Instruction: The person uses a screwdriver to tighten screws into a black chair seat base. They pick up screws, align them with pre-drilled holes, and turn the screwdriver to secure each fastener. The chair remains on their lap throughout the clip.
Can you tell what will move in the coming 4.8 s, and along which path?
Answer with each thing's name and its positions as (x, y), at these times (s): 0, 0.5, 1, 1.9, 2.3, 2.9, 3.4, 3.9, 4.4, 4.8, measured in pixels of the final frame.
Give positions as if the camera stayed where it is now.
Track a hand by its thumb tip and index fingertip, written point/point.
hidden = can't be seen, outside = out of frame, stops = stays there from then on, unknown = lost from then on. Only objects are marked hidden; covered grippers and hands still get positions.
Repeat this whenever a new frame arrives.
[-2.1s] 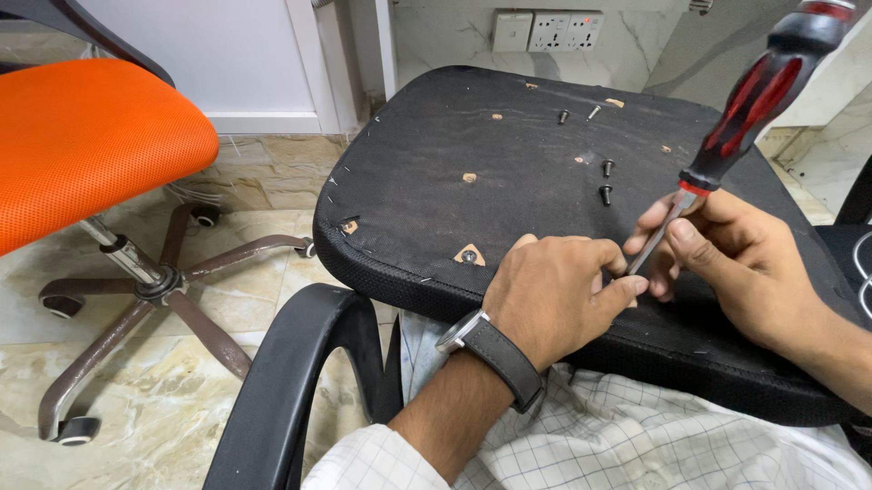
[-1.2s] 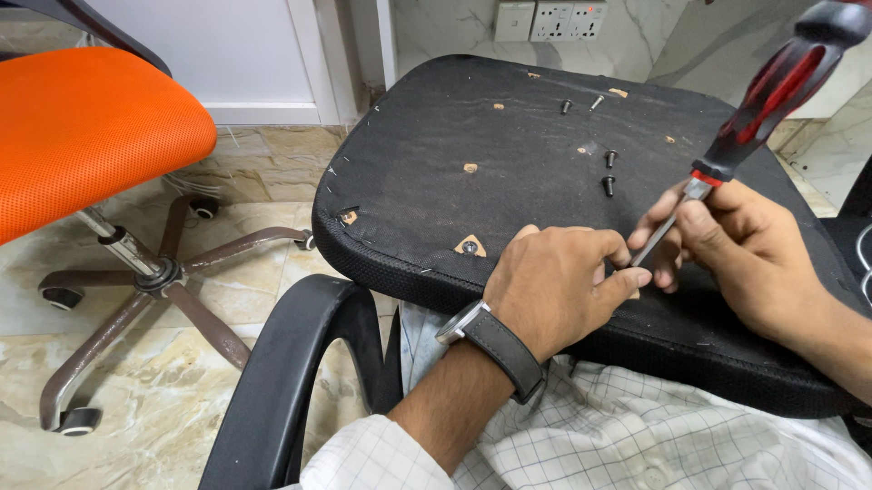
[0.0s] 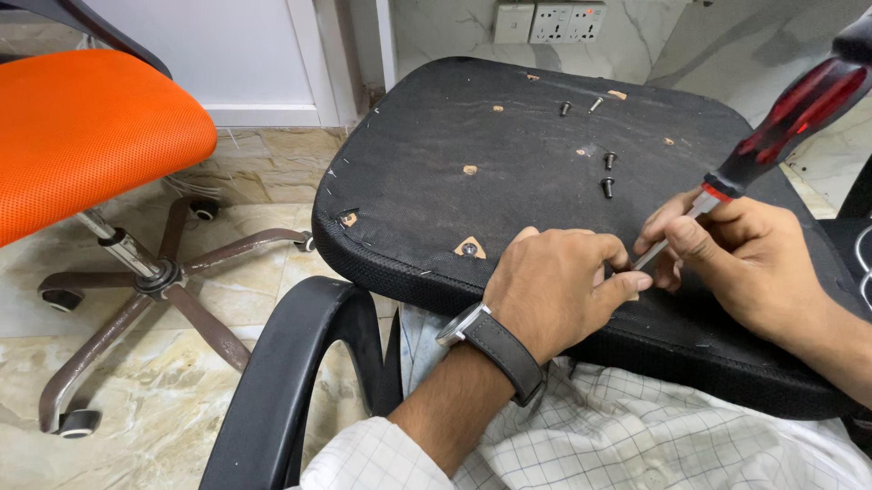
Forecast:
red and black screwdriver: (745, 163) (737, 156) (722, 151) (721, 159) (711, 154) (706, 151) (721, 157) (730, 156) (729, 156) (714, 151)
right hand: (674, 225)/(651, 235) (670, 230)/(652, 236) (676, 224)/(640, 230) (659, 242)/(647, 241) (671, 226)/(637, 226) (664, 233)/(635, 225) (660, 243)/(644, 244) (684, 216)/(637, 232) (663, 229)/(648, 238) (677, 217)/(642, 235)

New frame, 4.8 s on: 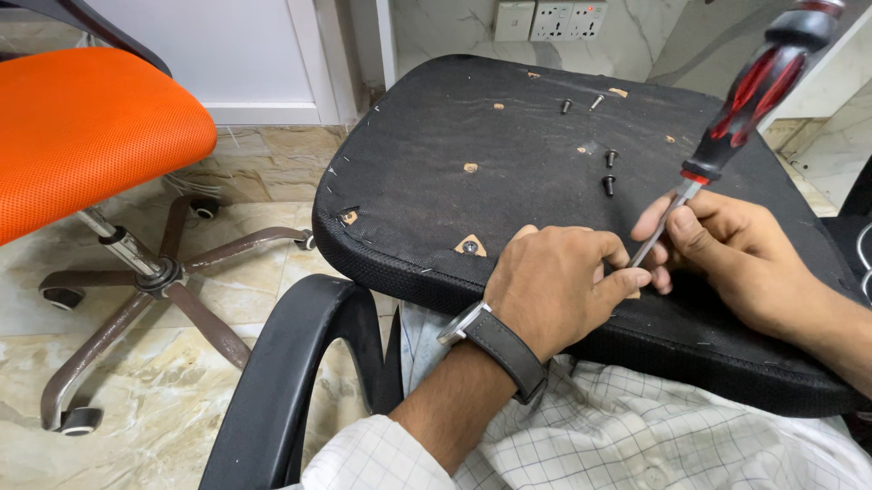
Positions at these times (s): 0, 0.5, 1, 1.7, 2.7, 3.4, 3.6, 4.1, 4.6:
red and black screwdriver: (714, 148) (726, 153) (745, 163) (716, 152) (711, 150) (718, 159) (740, 171) (732, 163) (730, 163)
right hand: (677, 214)/(642, 233) (681, 220)/(648, 224) (658, 227)/(656, 232) (673, 226)/(643, 230) (661, 224)/(638, 228) (676, 228)/(642, 235) (667, 240)/(656, 245) (671, 238)/(655, 241) (666, 239)/(648, 246)

